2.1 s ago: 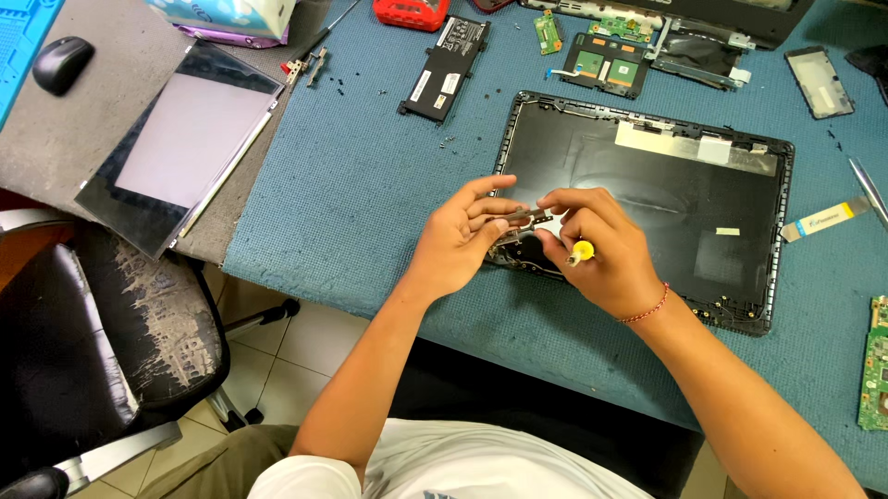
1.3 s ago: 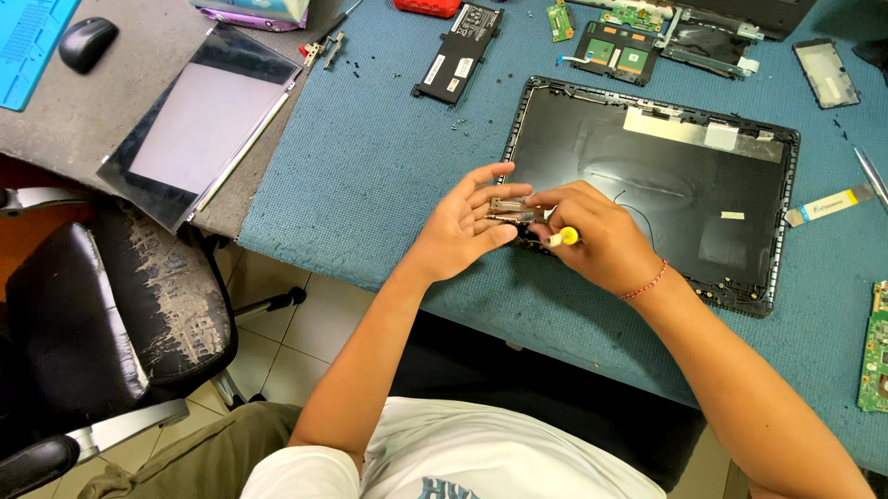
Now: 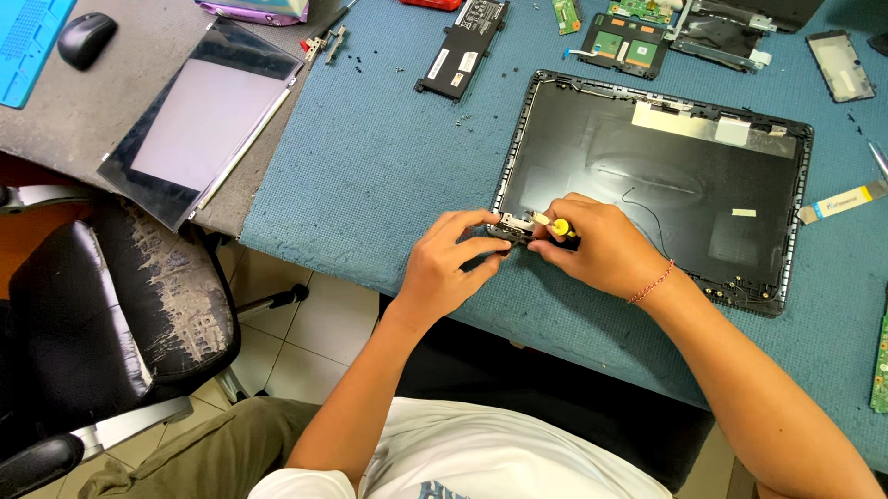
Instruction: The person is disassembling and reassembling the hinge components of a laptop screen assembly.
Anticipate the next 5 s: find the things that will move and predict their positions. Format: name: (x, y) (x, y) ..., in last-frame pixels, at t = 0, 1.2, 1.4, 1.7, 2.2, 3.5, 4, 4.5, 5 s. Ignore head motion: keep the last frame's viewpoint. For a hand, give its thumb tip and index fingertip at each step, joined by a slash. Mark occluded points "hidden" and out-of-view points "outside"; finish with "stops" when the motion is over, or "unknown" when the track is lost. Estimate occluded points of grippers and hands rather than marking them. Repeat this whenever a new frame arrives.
yellow and black screwdriver: (559, 227) outside (856, 323) (836, 321) (846, 329) (835, 327) (828, 327) (830, 325) (871, 326)
silver metal laptop hinge: (513, 227) (776, 264) (765, 283) (753, 278) (748, 283) (758, 295) stops
left hand: (497, 250)/(507, 247) (519, 253)/(521, 239) (525, 254)/(523, 228) (541, 259)/(535, 228) (648, 235)/(664, 235) (725, 293)/(728, 292) (730, 292)/(732, 286) (734, 293)/(740, 288) (727, 285)/(729, 280)
right hand: (541, 248)/(562, 242) (801, 291)/(866, 319) (787, 309)/(842, 339) (771, 302)/(813, 334) (769, 300)/(813, 339) (772, 309)/(813, 335) (775, 308)/(810, 333) (783, 304)/(813, 333) (834, 312)/(843, 335)

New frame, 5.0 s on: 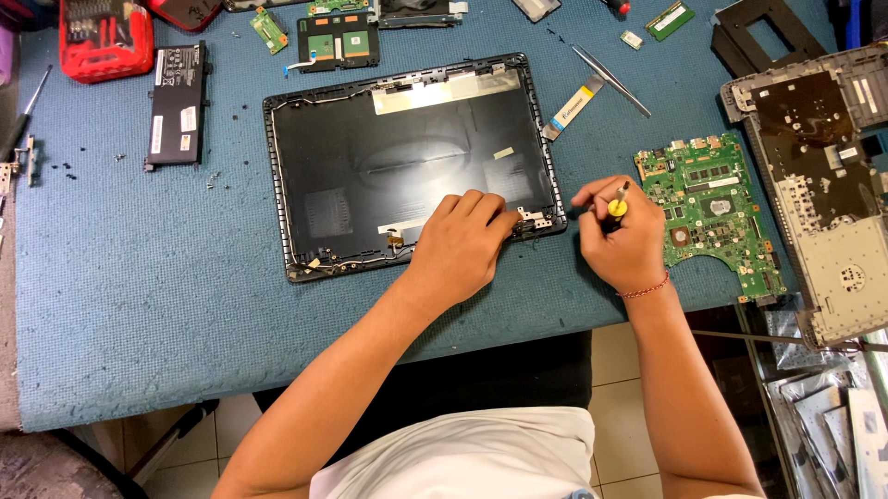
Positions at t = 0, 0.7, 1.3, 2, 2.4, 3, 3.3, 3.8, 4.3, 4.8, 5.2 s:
yellow and black screwdriver: (617, 208) (601, 220) (588, 227) (584, 235) (586, 238) (587, 238) (586, 234) (587, 237) (591, 230) (592, 235) (600, 228)
right hand: (594, 207)/(603, 226) (579, 216)/(593, 236) (573, 223)/(582, 237) (567, 225)/(582, 242) (567, 225)/(582, 244) (568, 225)/(584, 246) (553, 217)/(581, 239) (550, 219)/(580, 243) (564, 217)/(586, 240) (568, 218)/(586, 241) (565, 209)/(592, 238)

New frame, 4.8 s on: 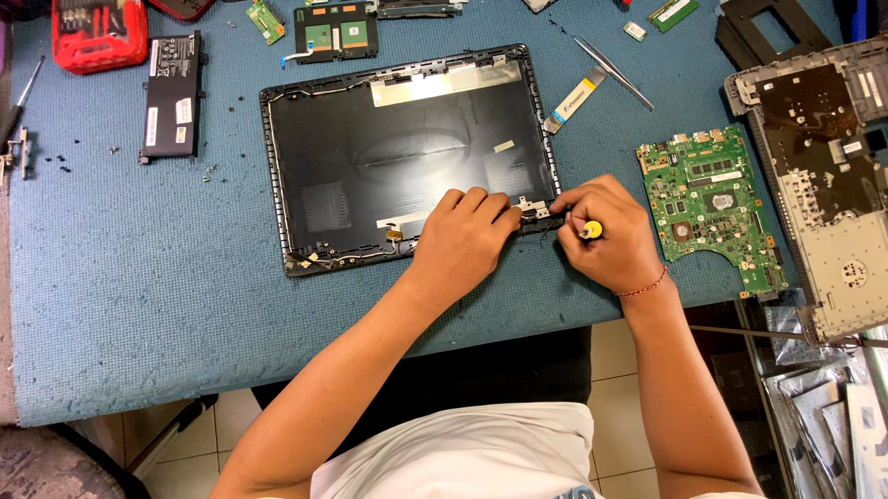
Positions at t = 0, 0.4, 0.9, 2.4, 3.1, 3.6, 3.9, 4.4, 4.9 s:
yellow and black screwdriver: (592, 230) (602, 223) (614, 218) (616, 236) (621, 217) (605, 224) (606, 224) (603, 227) (613, 234)
left hand: (509, 216)/(514, 214) (515, 211)/(514, 209) (522, 218)/(511, 231) (476, 198)/(496, 172) (502, 255)/(507, 202) (505, 229)/(504, 226) (505, 228)/(503, 227) (504, 223)/(503, 225) (509, 229)/(511, 219)
right hand: (569, 212)/(587, 236) (566, 203)/(593, 233) (556, 205)/(597, 235) (548, 213)/(598, 252) (553, 209)/(594, 242) (551, 224)/(588, 248) (566, 221)/(590, 244) (575, 218)/(593, 245) (566, 219)/(596, 257)

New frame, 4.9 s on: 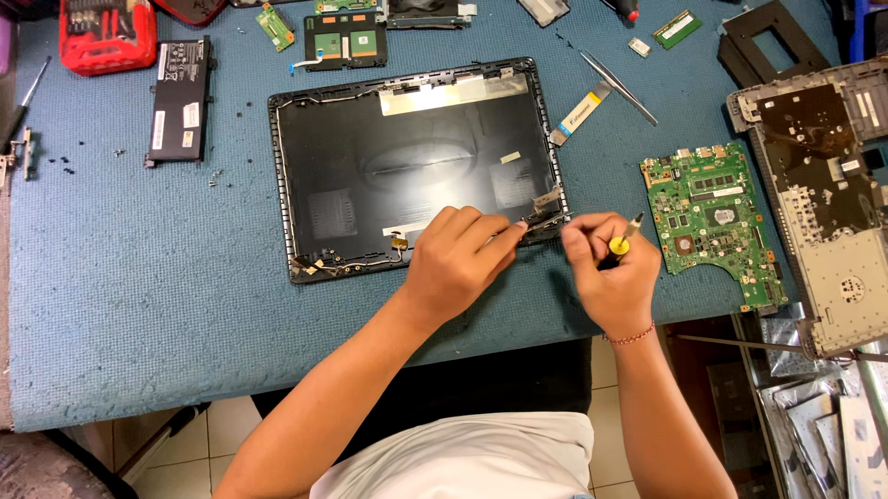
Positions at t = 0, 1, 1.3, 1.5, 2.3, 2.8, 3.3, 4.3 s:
yellow and black screwdriver: (619, 245) (592, 202) (596, 215) (597, 227) (605, 238) (594, 240) (603, 241) (614, 211)
silver metal laptop hinge: (544, 211) (531, 215) (530, 222) (527, 222) (533, 222) (529, 222) (534, 221) (543, 218)
left hand: (518, 239)/(519, 229) (517, 232)/(514, 209) (516, 232)/(510, 234) (509, 233)/(505, 236) (514, 231)/(507, 235) (511, 228)/(501, 230) (517, 228)/(505, 232) (530, 245)/(526, 210)
right hand: (572, 230)/(602, 267) (551, 205)/(581, 222) (553, 220)/(589, 235) (560, 230)/(591, 243) (561, 225)/(595, 249) (558, 221)/(586, 249) (562, 224)/(595, 250) (564, 207)/(599, 228)

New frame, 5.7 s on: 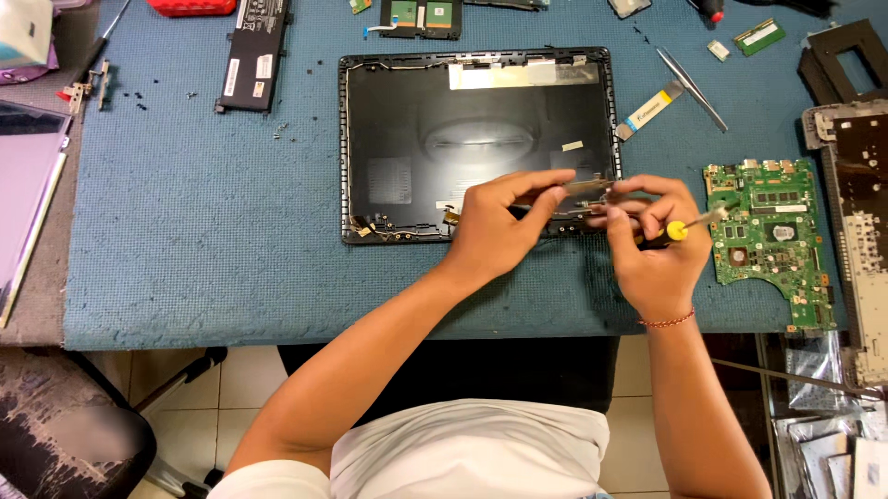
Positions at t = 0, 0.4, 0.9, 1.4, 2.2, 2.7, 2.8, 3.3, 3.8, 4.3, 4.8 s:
yellow and black screwdriver: (677, 230) (684, 252) (682, 252) (671, 237) (428, 224) (421, 224) (416, 222) (415, 230) (416, 226) (432, 227) (420, 256)
silver metal laptop hinge: (586, 195) (590, 204) (590, 203) (579, 195) (386, 232) (379, 230) stops
left hand: (558, 190)/(569, 171) (559, 199)/(570, 176) (562, 196)/(572, 169) (368, 234)/(364, 234) (351, 251)/(348, 247) (354, 252)/(346, 243) (353, 253)/(343, 242) (318, 233)/(325, 222) (334, 240)/(340, 228) (329, 242)/(341, 225) (311, 245)/(328, 203)
right hand: (616, 205)/(645, 247) (609, 215)/(665, 260) (615, 217)/(665, 258) (595, 215)/(641, 245) (391, 239)/(426, 242) (390, 242)/(418, 240) (390, 242)/(414, 238) (388, 235)/(410, 239) (391, 234)/(413, 234) (396, 235)/(425, 235) (402, 237)/(418, 254)

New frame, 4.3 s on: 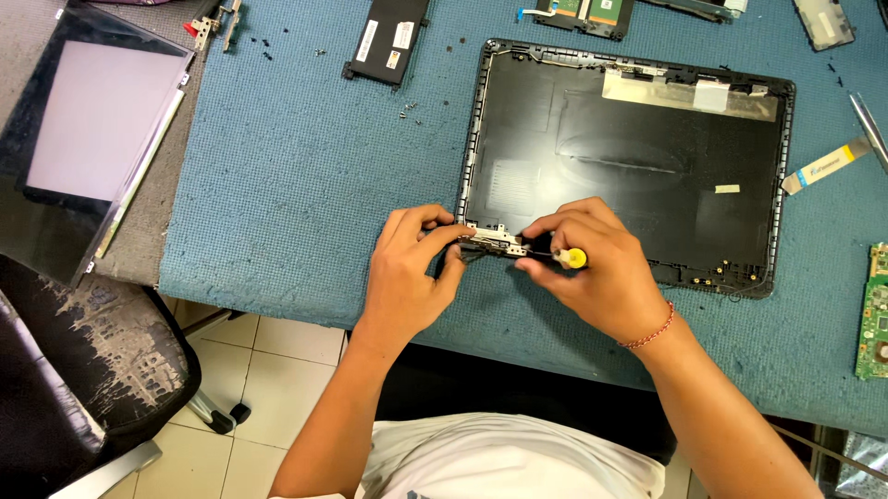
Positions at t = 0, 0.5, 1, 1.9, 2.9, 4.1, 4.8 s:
yellow and black screwdriver: (574, 258) (552, 286) (556, 298) (587, 142) (566, 180) (304, 27) (280, 45)
left hand: (450, 246)/(469, 232) (432, 246)/(464, 207) (442, 246)/(468, 214) (391, 70)/(404, 45) (380, 66)/(378, 69) (116, 30)/(110, 7) (114, 18)/outside
right hand: (527, 255)/(566, 266) (532, 258)/(553, 284) (524, 280)/(560, 295) (592, 174)/(592, 139) (575, 196)/(576, 183) (307, 22)/(320, 24) (283, 90)/(287, 47)

